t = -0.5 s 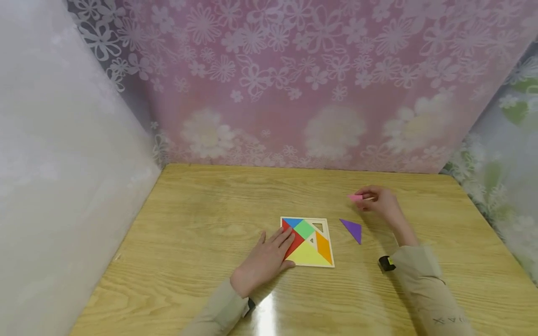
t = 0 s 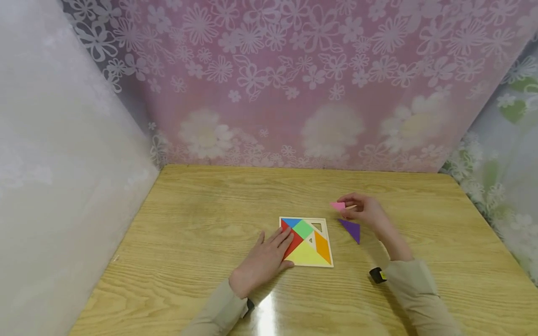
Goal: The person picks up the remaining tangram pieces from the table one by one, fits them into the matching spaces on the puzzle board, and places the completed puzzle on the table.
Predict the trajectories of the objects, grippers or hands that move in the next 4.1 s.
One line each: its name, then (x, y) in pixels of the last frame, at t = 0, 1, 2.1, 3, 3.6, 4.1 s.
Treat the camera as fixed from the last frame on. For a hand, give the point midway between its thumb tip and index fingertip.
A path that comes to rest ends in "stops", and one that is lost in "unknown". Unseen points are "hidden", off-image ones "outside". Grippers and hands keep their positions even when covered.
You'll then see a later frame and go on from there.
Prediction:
small pink triangle tangram piece: (339, 206) (316, 223) (313, 238) stops
right hand: (345, 207) (324, 220) (316, 230) (315, 234) (332, 216) (351, 220)

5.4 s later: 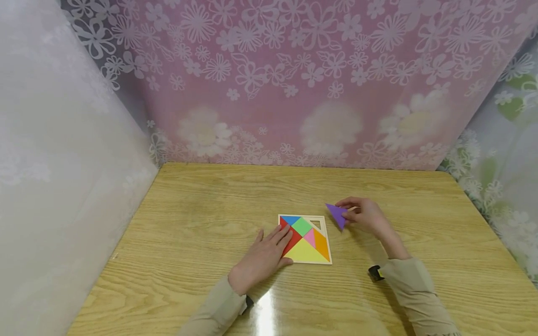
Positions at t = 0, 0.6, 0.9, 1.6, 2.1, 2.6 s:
purple triangle tangram piece: (338, 215) (323, 215) (320, 218) (317, 223) (317, 223) hidden
right hand: (345, 210) (332, 211) (329, 214) (325, 222) (324, 224) unknown

